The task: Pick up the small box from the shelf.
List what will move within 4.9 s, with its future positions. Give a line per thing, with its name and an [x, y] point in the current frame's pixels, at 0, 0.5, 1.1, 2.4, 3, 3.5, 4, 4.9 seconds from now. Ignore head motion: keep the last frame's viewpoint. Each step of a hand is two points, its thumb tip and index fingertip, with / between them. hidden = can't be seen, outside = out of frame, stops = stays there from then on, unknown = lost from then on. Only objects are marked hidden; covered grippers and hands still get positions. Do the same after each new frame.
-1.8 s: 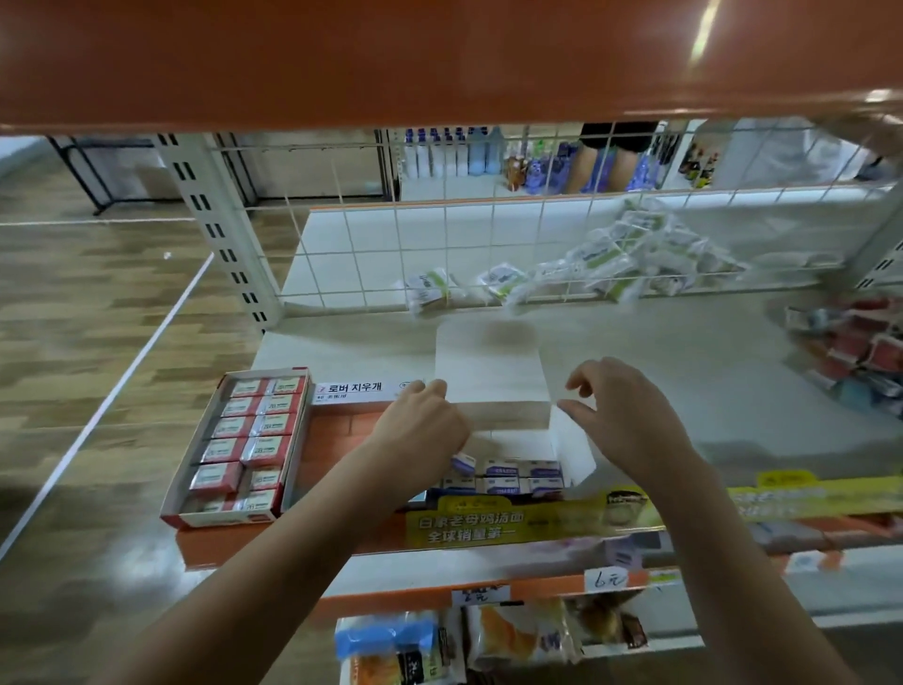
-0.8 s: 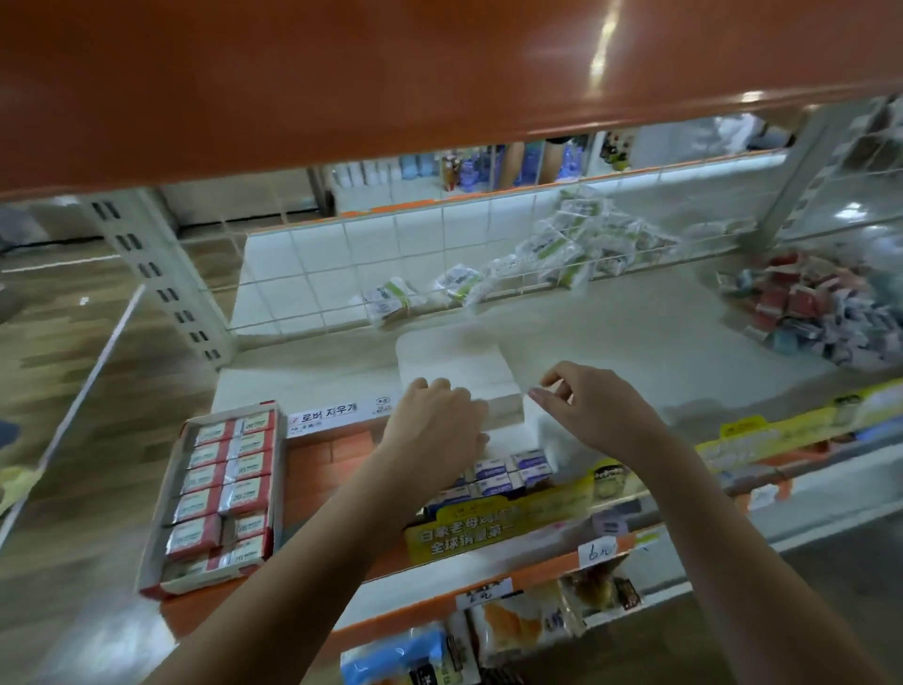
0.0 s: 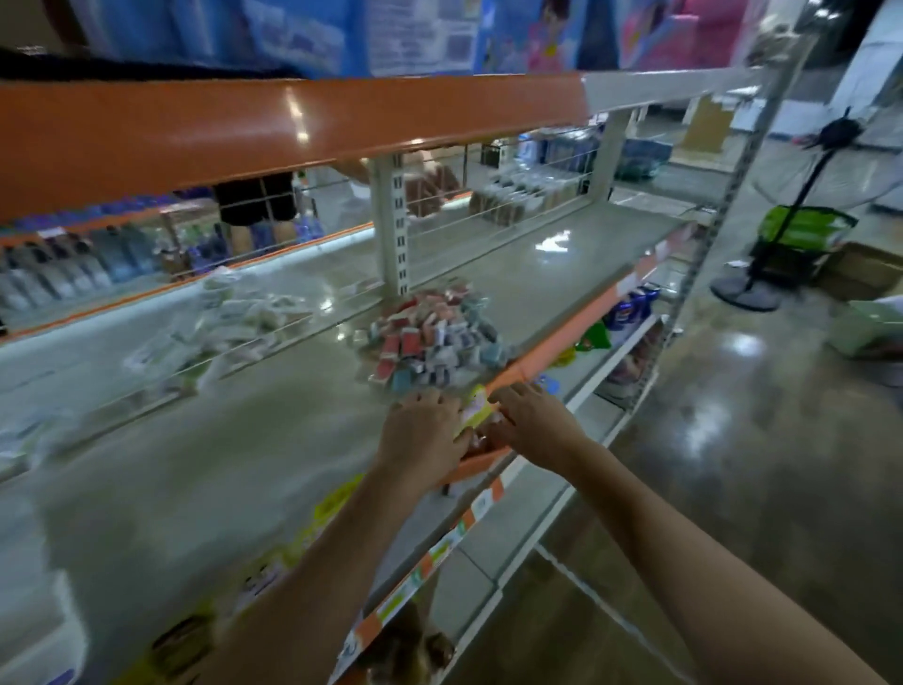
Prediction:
blue and white boxed eraser: hidden hidden [471, 341] [178, 588] outside [32, 643] hidden hidden
teal eraser: hidden [495, 352] [497, 338] [249, 524] outside [66, 544] [74, 556] outside
left hand: [471, 422]/[457, 402] [474, 362]/[471, 341] [472, 340]/[473, 330] [183, 599]/[193, 554] outside [30, 627]/[37, 627] [43, 632]/[64, 621] outside
right hand: [487, 421]/[486, 392] [498, 350]/[499, 330] [494, 344]/[490, 320] [256, 547]/[230, 511] outside [77, 564]/[22, 540] [79, 574]/[36, 546] outside

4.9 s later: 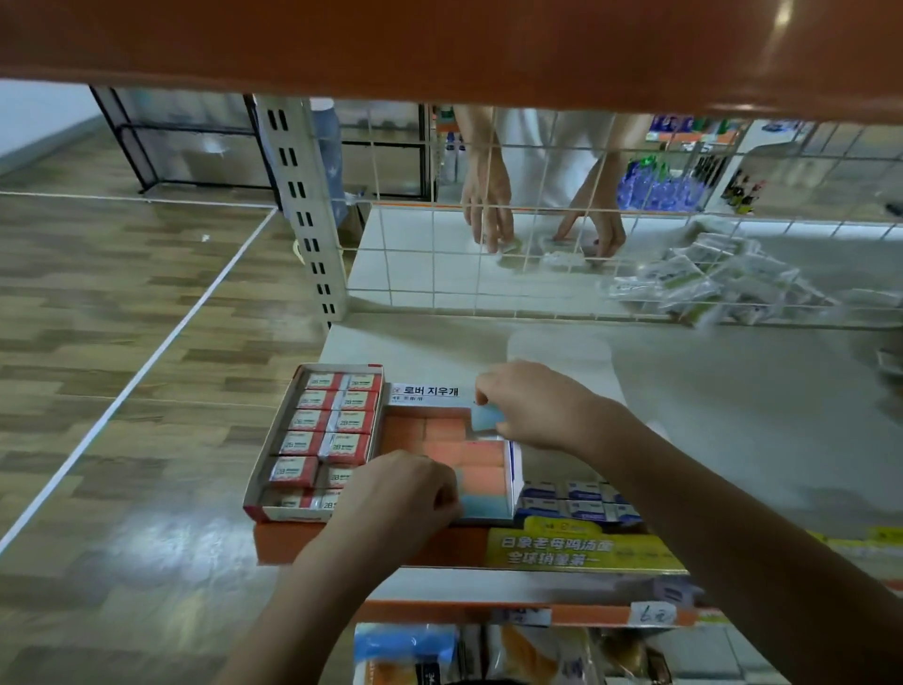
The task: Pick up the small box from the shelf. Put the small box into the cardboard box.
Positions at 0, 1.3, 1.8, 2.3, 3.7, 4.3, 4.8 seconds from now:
teal eraser: [487, 417] [469, 430] hidden hidden hidden hidden hidden
left hand: [469, 491]/[459, 485] [454, 500]/[454, 503] [524, 386]/[522, 377] outside outside outside outside
right hand: [503, 409]/[485, 399] [506, 422]/[495, 431] [547, 375]/[536, 350] outside outside outside outside

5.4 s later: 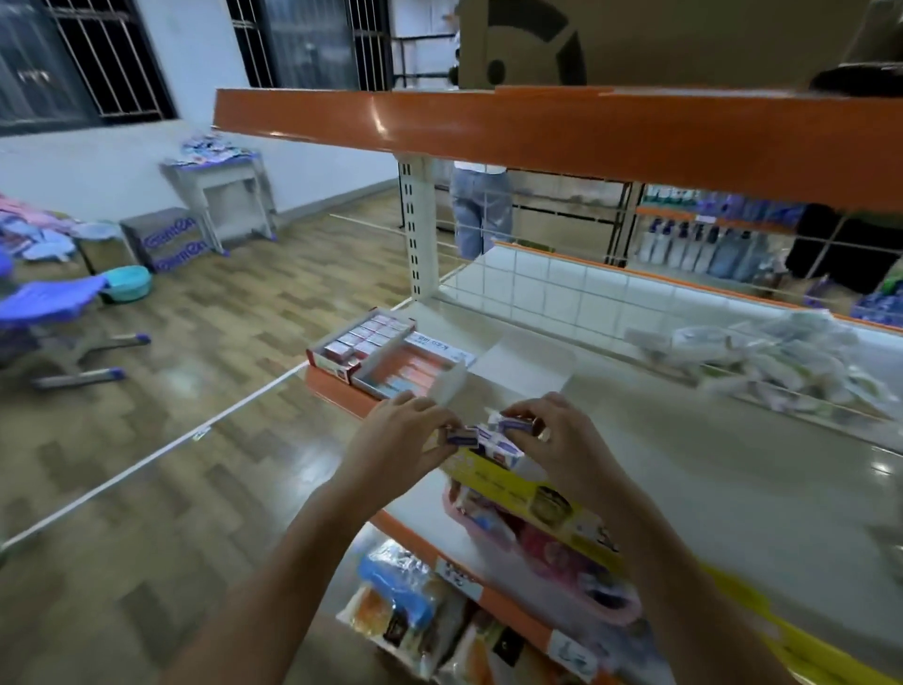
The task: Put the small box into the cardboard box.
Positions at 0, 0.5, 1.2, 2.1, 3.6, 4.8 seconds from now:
blue and white boxed eraser: [460, 438] [456, 376] [465, 393] [465, 411] hidden hidden
blue and white boxed eraser: [514, 422] [484, 390] [487, 415] [489, 422] hidden hidden
left hand: [458, 442]/[461, 423] [451, 382]/[456, 367] [473, 381]/[479, 379] [470, 384]/[466, 392] outside outside
right hand: [505, 428]/[500, 411] [483, 395]/[488, 388] [482, 403]/[487, 399] [549, 403]/[551, 404] outside outside

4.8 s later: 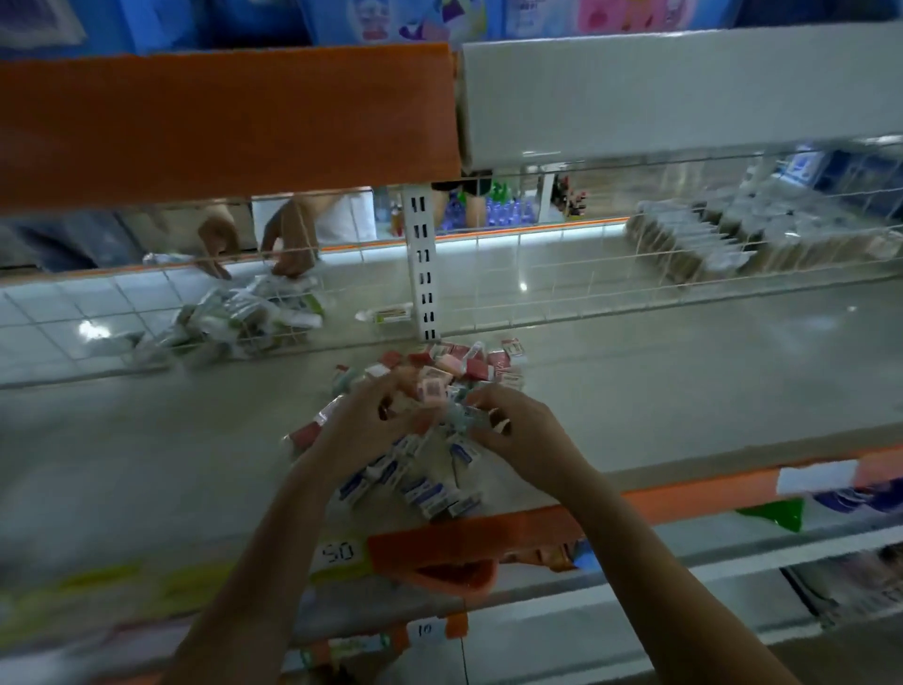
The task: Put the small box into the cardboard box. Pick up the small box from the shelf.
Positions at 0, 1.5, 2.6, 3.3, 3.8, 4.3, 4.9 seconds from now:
red and white boxed eraser: [433, 387] outside outside outside outside hidden hidden
teal eraser: [463, 417] outside outside outside stops
left hand: [441, 412]/[427, 396] outside outside outside outside outside outside/[6, 561]
right hand: [465, 425]/[461, 403] outside outside outside outside outside outside/[49, 585]

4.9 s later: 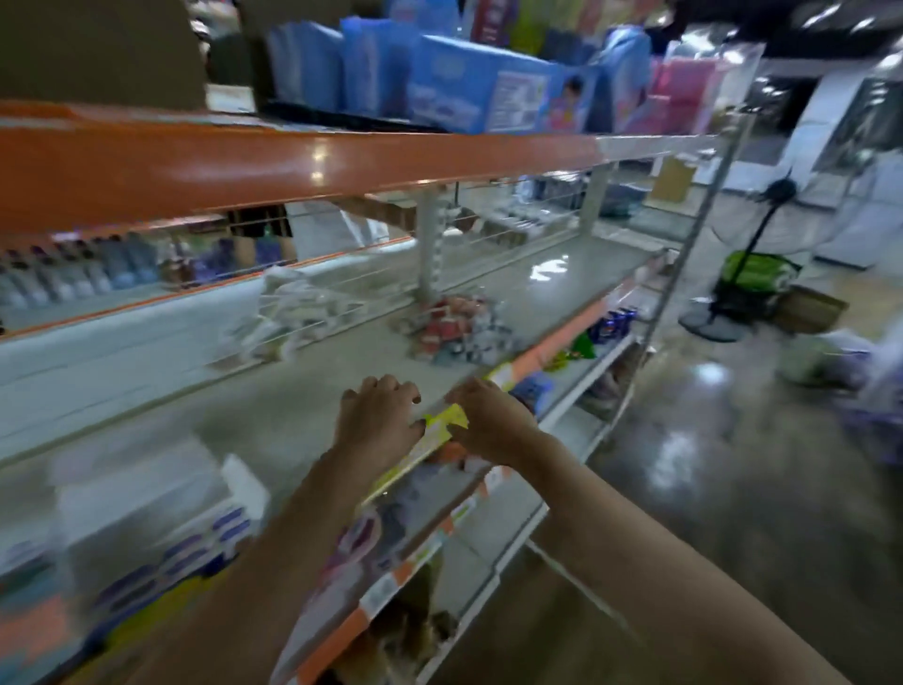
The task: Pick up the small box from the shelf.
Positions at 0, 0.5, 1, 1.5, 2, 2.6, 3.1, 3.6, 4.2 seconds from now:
orange eraser: hidden hidden hidden [483, 307] [483, 296] [435, 400] [235, 598] outside outside
teal eraser: hidden hidden hidden [495, 308] [492, 296] [435, 376] [267, 523] outside outside
left hand: [427, 418]/[417, 392] [513, 361]/[494, 349] [483, 313]/[477, 294] [488, 315]/[475, 302] [479, 312]/[476, 297] [434, 419]/[422, 392] [240, 613]/[220, 573] outside outside
right hand: [448, 422]/[446, 393] [543, 365]/[539, 345] [512, 320]/[506, 309] [502, 310]/[497, 308] [495, 295]/[495, 296] [443, 382]/[428, 375] [269, 535]/[257, 517] outside outside

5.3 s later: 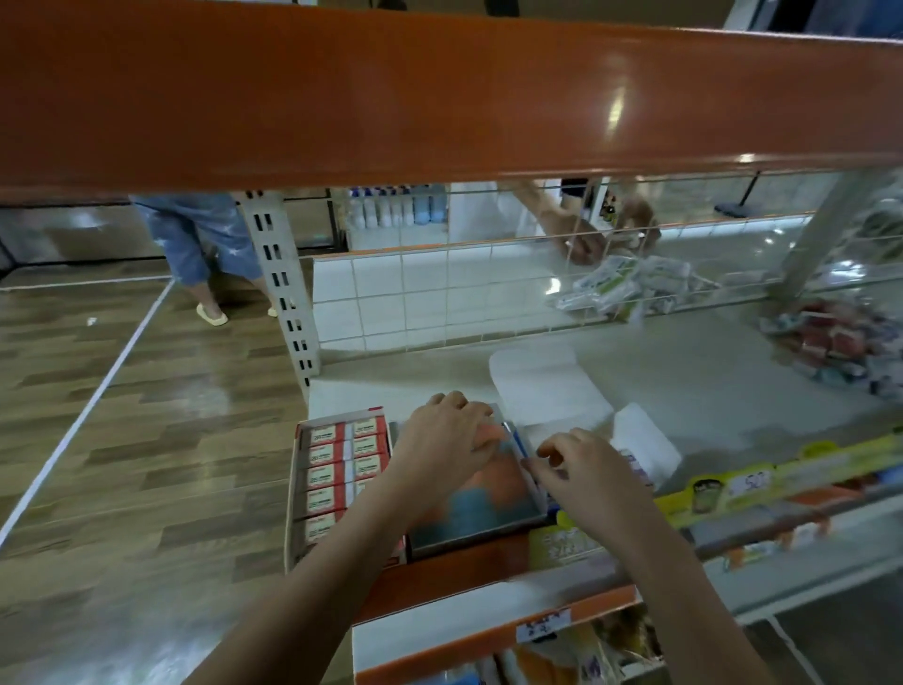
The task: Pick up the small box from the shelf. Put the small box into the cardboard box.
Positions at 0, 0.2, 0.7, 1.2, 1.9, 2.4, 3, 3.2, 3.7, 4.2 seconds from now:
orange eraser: [488, 434] [494, 432] [505, 431] [514, 447] [505, 445] [499, 443] hidden hidden hidden hidden
left hand: [501, 425]/[495, 399] [501, 429]/[494, 408] [509, 428]/[506, 406] [509, 429]/[508, 412] [508, 432]/[504, 428] [717, 412]/[698, 392] outside outside [874, 313]/[868, 304] [863, 316]/[845, 315]
right hand: [526, 452]/[534, 448] [521, 471]/[541, 480] [528, 476]/[536, 476] [534, 474]/[543, 478] [515, 463]/[550, 494] [724, 432]/[733, 422] outside outside outside [901, 329]/[884, 302]

